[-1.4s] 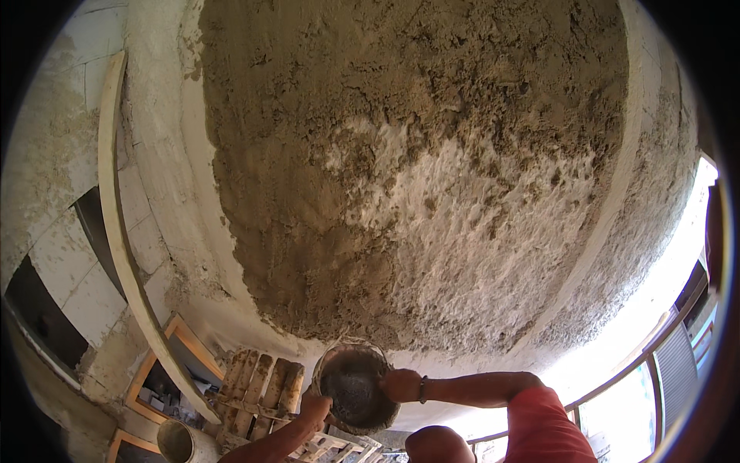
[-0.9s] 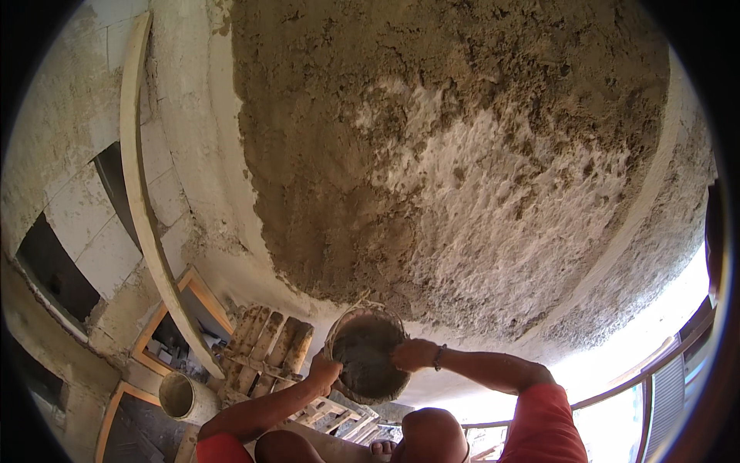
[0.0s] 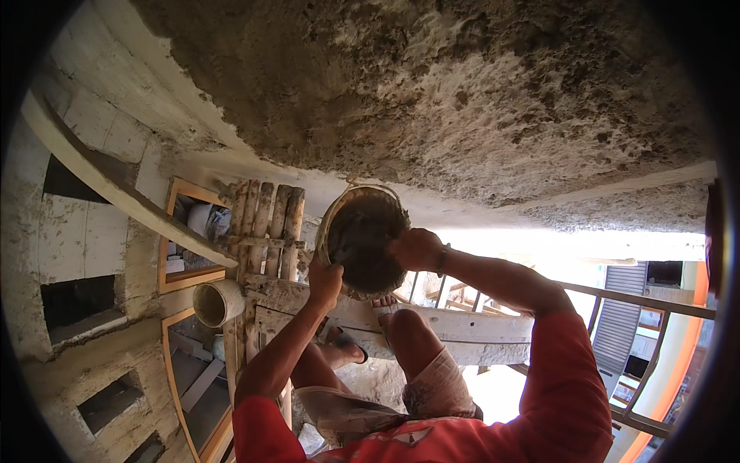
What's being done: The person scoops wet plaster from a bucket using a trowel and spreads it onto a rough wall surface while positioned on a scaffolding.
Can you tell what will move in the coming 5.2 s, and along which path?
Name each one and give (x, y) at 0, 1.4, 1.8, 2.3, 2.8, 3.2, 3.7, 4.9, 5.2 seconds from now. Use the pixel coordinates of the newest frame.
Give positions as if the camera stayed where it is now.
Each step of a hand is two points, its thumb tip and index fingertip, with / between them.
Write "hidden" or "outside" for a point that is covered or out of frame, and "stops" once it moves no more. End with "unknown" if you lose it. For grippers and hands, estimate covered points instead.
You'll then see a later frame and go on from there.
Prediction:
plaster-coated bucket: (363, 240) (396, 268) (452, 271) (495, 306) (479, 289) (449, 259) (420, 239) (391, 273) (407, 261)
wooden-handled metal trowel: (379, 245) (422, 300) (483, 271) (515, 335) (525, 252) (468, 264) (432, 242) (455, 203) (434, 227)
left hand: (339, 269)/(336, 245) (362, 328)/(342, 290) (416, 342)/(390, 294) (476, 351)/(453, 321) (463, 335)/(427, 301) (436, 292)/(406, 263) (406, 273)/(392, 250) (383, 302)/(365, 287) (399, 286)/(377, 268)
right hand: (402, 253)/(397, 250) (462, 316)/(438, 291) (505, 279)/(492, 268) (545, 344)/(537, 335) (529, 256)/(525, 245) (476, 269)/(472, 259) (451, 252)/(450, 239) (478, 215)/(469, 193) (449, 233)/(445, 228)

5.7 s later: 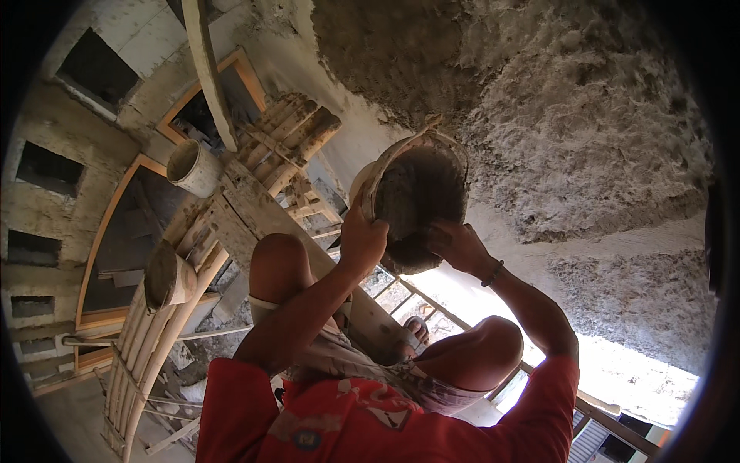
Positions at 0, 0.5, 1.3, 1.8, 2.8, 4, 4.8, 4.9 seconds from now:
plaster-coated bucket: (413, 199) (397, 191) (366, 193) (380, 199) (381, 206) (399, 189) (408, 198) (410, 192)
wooden-handled metal trowel: (421, 234) (429, 199) (552, 57) (442, 121) (362, 104) (412, 219) (421, 238) (419, 231)
left hand: (380, 224)/(371, 187) (364, 214)/(358, 188) (332, 223)/(326, 196) (348, 223)/(340, 196) (347, 230)/(342, 202) (365, 214)/(360, 182) (383, 220)/(376, 182) (379, 217)/(370, 177)
right hand: (430, 248)/(430, 226) (454, 226)/(459, 206) (571, 88)/(571, 73) (457, 130)/(462, 122) (475, 131)/(452, 72) (428, 233)/(418, 217) (429, 245)/(427, 224) (429, 241)/(428, 221)

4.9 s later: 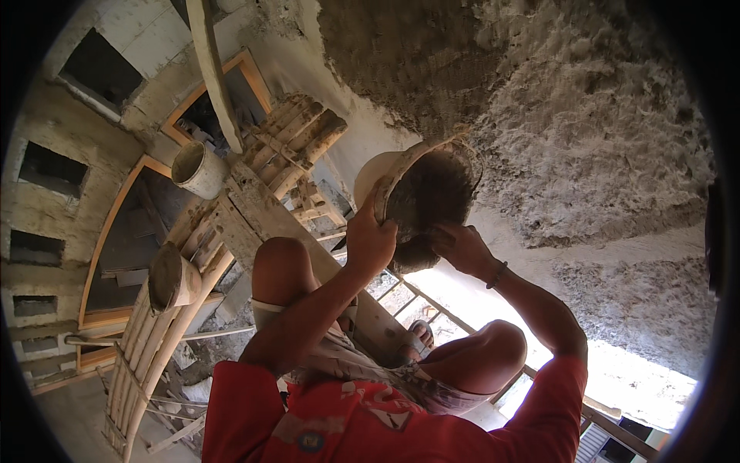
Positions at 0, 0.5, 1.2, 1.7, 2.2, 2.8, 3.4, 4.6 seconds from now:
plaster-coated bucket: (417, 199) (412, 184) (371, 176) (395, 173) (386, 178) (406, 184) (414, 195) (419, 193)
wooden-handled metal trowel: (425, 237) (431, 207) (505, 17) (453, 203) (450, 87) (465, 47) (501, 20) (470, 178)
left hand: (387, 224)/(378, 183) (374, 209)/(369, 178) (330, 221)/(321, 188) (358, 210)/(352, 178) (355, 214)/(346, 179) (372, 214)/(366, 177) (375, 220)/(370, 183) (383, 216)/(380, 182)
right hand: (435, 247)/(434, 227) (460, 231)/(462, 210) (546, 39)/(545, 34) (485, 215)/(483, 212) (463, 108)/(465, 93) (480, 48)/(483, 48) (547, 52)/(548, 22) (472, 209)/(461, 192)

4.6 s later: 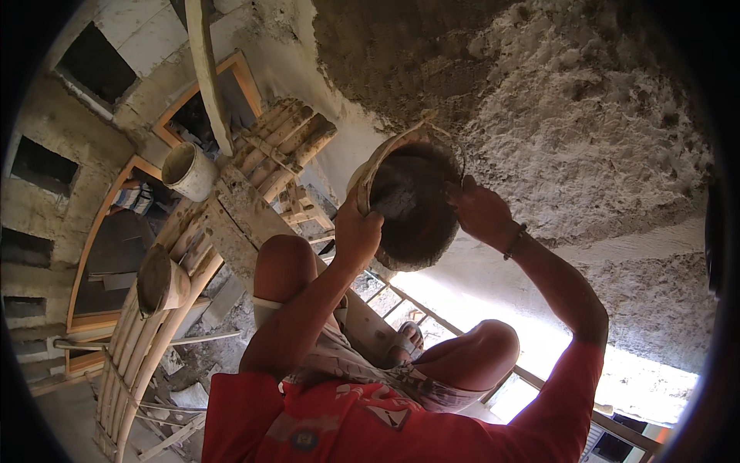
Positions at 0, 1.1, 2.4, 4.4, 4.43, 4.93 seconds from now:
plaster-coated bucket: (407, 197) (419, 211) (329, 209) (407, 185) (415, 186) (418, 172)
wooden-handled metal trowel: (456, 183) (465, 215) (404, 236) (423, 181) (427, 183) (447, 152)
left hand: (371, 220)/(369, 186) (394, 227)/(389, 190) (293, 227)/(288, 207) (374, 184)/(368, 154) (379, 184)/(375, 155) (390, 176)/(380, 142)
right hand: (458, 212)/(447, 196) (459, 241)/(455, 229) (450, 254)/(446, 229) (441, 207)/(428, 188) (440, 208)/(428, 189) (456, 175)/(454, 156)

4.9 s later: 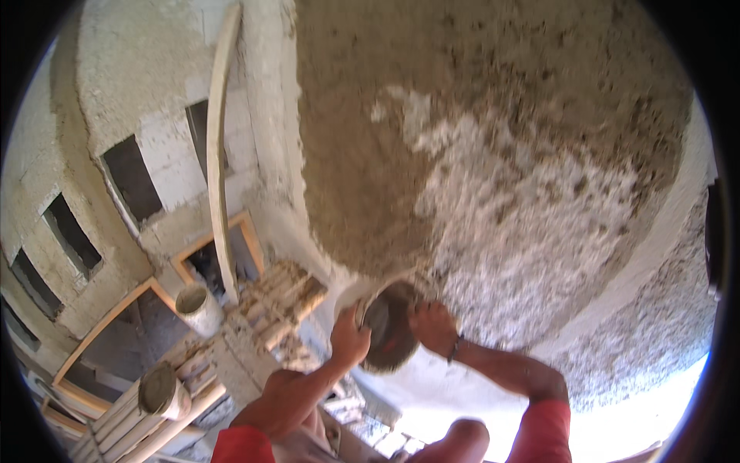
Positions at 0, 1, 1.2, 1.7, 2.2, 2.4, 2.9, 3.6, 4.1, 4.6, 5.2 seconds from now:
plaster-coated bucket: (388, 324) (385, 308) (374, 304) (328, 314) (355, 313) (362, 309) (372, 297) (378, 302) (371, 309) (376, 304) (369, 305)
wooden-handled metal trowel: (410, 306) (388, 324) (393, 316) (385, 315) (435, 320) (391, 333) (373, 313) (390, 307) (399, 333) (392, 307) (386, 303)
left hand: (367, 330)/(359, 305) (358, 328)/(352, 305) (346, 324)/(341, 302) (303, 331)/(297, 310) (325, 331)/(322, 309) (331, 330)/(329, 309) (337, 318)/(337, 298) (340, 318)/(340, 294) (338, 321)/(339, 301) (345, 319)/(342, 299) (346, 321)/(343, 295)
right hand: (419, 322)/(417, 308) (403, 346)/(404, 327) (411, 339)/(412, 320) (430, 314)/(420, 290) (455, 331)/(458, 327) (405, 348)/(406, 349) (383, 334)/(381, 319) (405, 322)/(398, 307) (407, 341)/(400, 328) (403, 325)/(403, 311) (396, 317)/(400, 311)

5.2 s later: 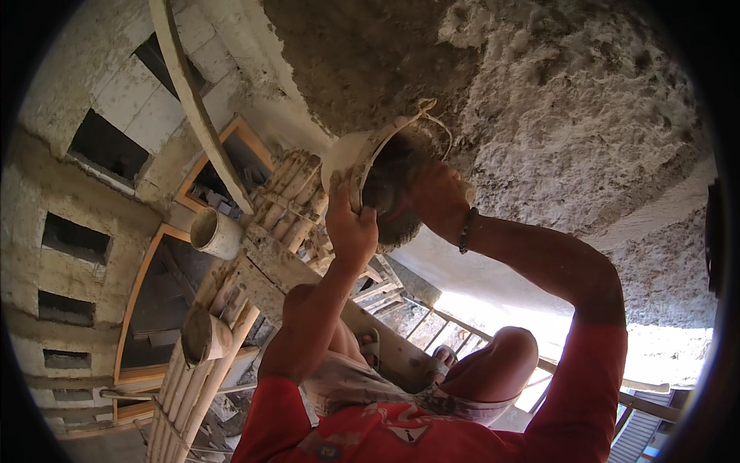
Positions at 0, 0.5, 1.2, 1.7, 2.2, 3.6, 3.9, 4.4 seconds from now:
plaster-coated bucket: (383, 183) (378, 182) (379, 174) (302, 189) (301, 199) (367, 172) (370, 182) (378, 162)
wooden-handled metal trowel: (405, 176) (430, 157) (391, 209) (381, 173) outside (396, 164) (386, 146) (414, 151)
left hand: (357, 208)/(346, 175) (355, 210)/(337, 174) (346, 208)/(334, 181) (273, 227)/(260, 202) (267, 242)/(251, 214) (322, 207)/(316, 179) (339, 204)/(330, 176) (349, 200)/(333, 167)
right hand: (420, 193)/(424, 185) (436, 178)/(436, 169) (422, 232)/(417, 206) (451, 199)/(438, 147) outside (435, 181)/(414, 166) (418, 177)/(407, 161) (433, 179)/(435, 172)

